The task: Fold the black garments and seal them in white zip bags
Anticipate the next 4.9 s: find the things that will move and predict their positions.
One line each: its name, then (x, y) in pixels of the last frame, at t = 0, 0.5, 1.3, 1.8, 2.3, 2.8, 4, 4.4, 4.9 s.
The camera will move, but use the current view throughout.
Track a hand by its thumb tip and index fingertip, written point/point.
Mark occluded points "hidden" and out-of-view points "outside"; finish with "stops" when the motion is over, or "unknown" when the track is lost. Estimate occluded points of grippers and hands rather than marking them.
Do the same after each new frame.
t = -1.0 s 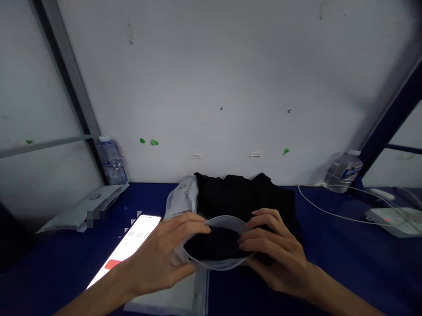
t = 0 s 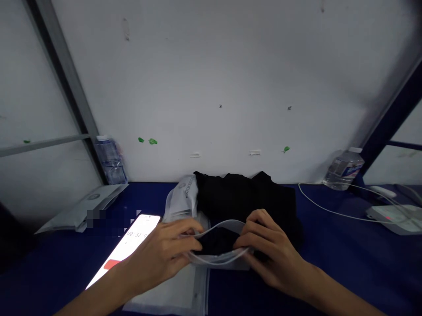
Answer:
frosted white zip bag: (220, 252) (225, 250) (220, 242) (215, 238) (214, 235) (215, 228) (220, 238) (220, 238) (219, 241)
small folded black garment: (218, 243) (225, 241) (219, 242) (212, 240) (211, 236) (213, 229) (218, 239) stops
left hand: (193, 244)/(201, 254) (202, 255)/(212, 242) (198, 240)/(203, 237) (186, 222)/(197, 219) (186, 213)/(187, 213) (184, 210)/(188, 210) (206, 219)/(204, 223) (203, 219)/(204, 221) (202, 220)/(203, 223)
right hand: (240, 247)/(236, 252) (242, 248)/(245, 250) (247, 232)/(248, 229) (250, 221)/(250, 213) (248, 215)/(256, 212) (250, 210)/(247, 213) (246, 221)/(242, 226) (244, 220)/(229, 221) (244, 223)/(228, 226)

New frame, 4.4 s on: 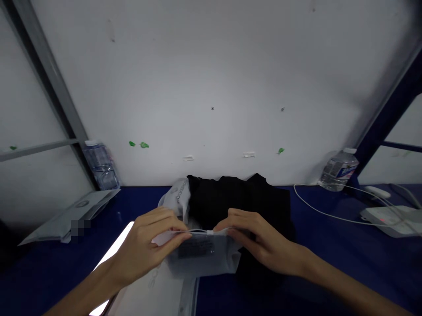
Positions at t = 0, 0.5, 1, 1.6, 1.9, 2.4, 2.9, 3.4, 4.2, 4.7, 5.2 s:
frosted white zip bag: (203, 253) (202, 256) (203, 254) (206, 261) (203, 257) (209, 247) (210, 245) (212, 243) (209, 251) (209, 248) (207, 247)
small folded black garment: (200, 253) (199, 255) (200, 254) (202, 261) (199, 258) (205, 247) (207, 245) (209, 243) (206, 251) (206, 248) (205, 247)
left hand: (187, 232)/(188, 234) (186, 233)/(188, 236) (186, 231)/(188, 236) (195, 243)/(198, 246) (191, 239)/(194, 241) (183, 228)/(185, 231) (185, 226)/(184, 229) (181, 222)/(182, 226) (188, 232)/(188, 236) (188, 230)/(191, 229) (185, 226)/(187, 232)
right hand: (230, 232)/(214, 234) (229, 236)/(213, 239) (233, 239)/(230, 240) (225, 249)/(221, 253) (227, 241)/(224, 247) (236, 223)/(235, 231) (237, 223)/(237, 232) (239, 219)/(238, 226) (236, 227)/(234, 235) (235, 226)/(234, 234) (235, 229)/(233, 238)

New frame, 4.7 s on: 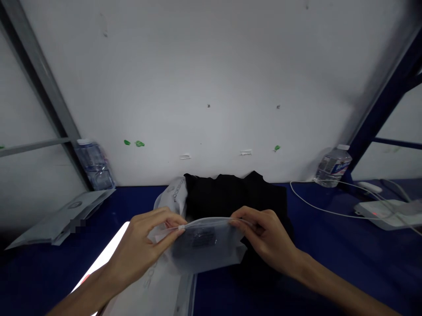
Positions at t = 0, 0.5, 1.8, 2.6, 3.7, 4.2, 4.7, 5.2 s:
frosted white zip bag: (205, 245) (204, 246) (207, 240) (170, 202) (177, 196) (183, 194) (191, 200) (198, 206)
small folded black garment: (202, 245) (201, 244) (205, 238) (174, 200) (180, 190) (185, 191) (190, 194) (195, 197)
black garment with small logo: (219, 194) (219, 194) (219, 194) (219, 194) (231, 218) (233, 234) (245, 257) (253, 277)
left hand: (184, 228)/(187, 227) (181, 224)/(183, 230) (167, 219)/(168, 223) (149, 195)/(149, 200) (161, 187)/(158, 194) (171, 190)/(172, 195) unknown
right hand: (232, 222)/(231, 231) (232, 225)/(230, 235) (241, 219)/(246, 232) (231, 230)/(224, 207) (240, 223)/(227, 222) (229, 239)/(239, 234) (263, 217)/(263, 229) (231, 241)/(243, 245)

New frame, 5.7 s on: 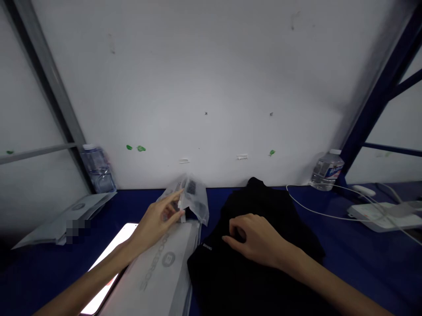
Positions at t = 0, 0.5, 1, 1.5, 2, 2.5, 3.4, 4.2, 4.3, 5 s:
frosted white zip bag: (191, 200) (181, 196) stops
black garment with small logo: (237, 266) (235, 267) (237, 263) (241, 241) (188, 262) (186, 257) (204, 236) (201, 235) (200, 234) (205, 228)
left hand: (183, 210)/(184, 189) (177, 226)/(181, 213) (174, 223)/(160, 237) (166, 216)/(136, 238) (165, 211)/(149, 224) (163, 212)/(151, 220) (170, 244)/(174, 233) (176, 241)/(187, 231) (176, 243)/(186, 236) (160, 209)/(162, 208)
right hand: (227, 237)/(235, 238) (234, 230)/(234, 229) (233, 224)/(255, 227) (255, 192)/(252, 191) (230, 228)/(228, 216) (240, 214)/(245, 219) (244, 208)/(239, 208) (246, 207)/(242, 204) (247, 209)/(241, 204) (254, 196)/(251, 187)

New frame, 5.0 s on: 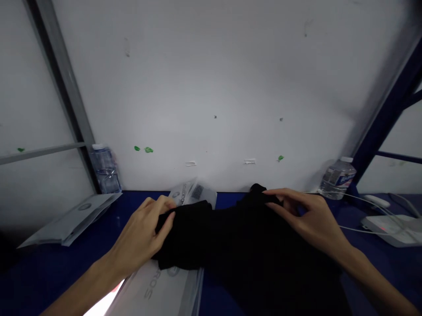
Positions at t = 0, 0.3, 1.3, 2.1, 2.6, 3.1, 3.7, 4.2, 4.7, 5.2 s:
black garment with small logo: (229, 237) (228, 242) (226, 239) (246, 218) (218, 235) (218, 227) (222, 224) (218, 242) (212, 262) (208, 245)
left hand: (172, 213)/(174, 212) (173, 218)/(173, 216) (173, 209)/(179, 208) (163, 180)/(158, 197) (171, 199)/(164, 203) (164, 169)/(156, 174) unknown

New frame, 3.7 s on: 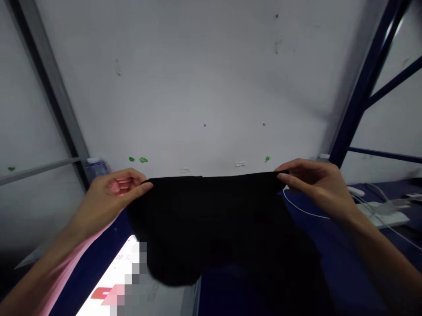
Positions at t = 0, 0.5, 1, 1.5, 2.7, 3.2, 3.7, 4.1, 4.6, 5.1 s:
black garment with small logo: (214, 224) (212, 240) (208, 259) (204, 245) (183, 248) (186, 253) (178, 269) (215, 267) stops
right hand: (280, 175)/(280, 172) (253, 180)/(254, 179) (242, 226)/(240, 220) (245, 214)/(245, 215) (215, 234)/(213, 237) (208, 270)/(198, 266) (199, 270)/(189, 260) (229, 225)/(226, 231) (220, 261)/(220, 261) (229, 240)/(231, 234)

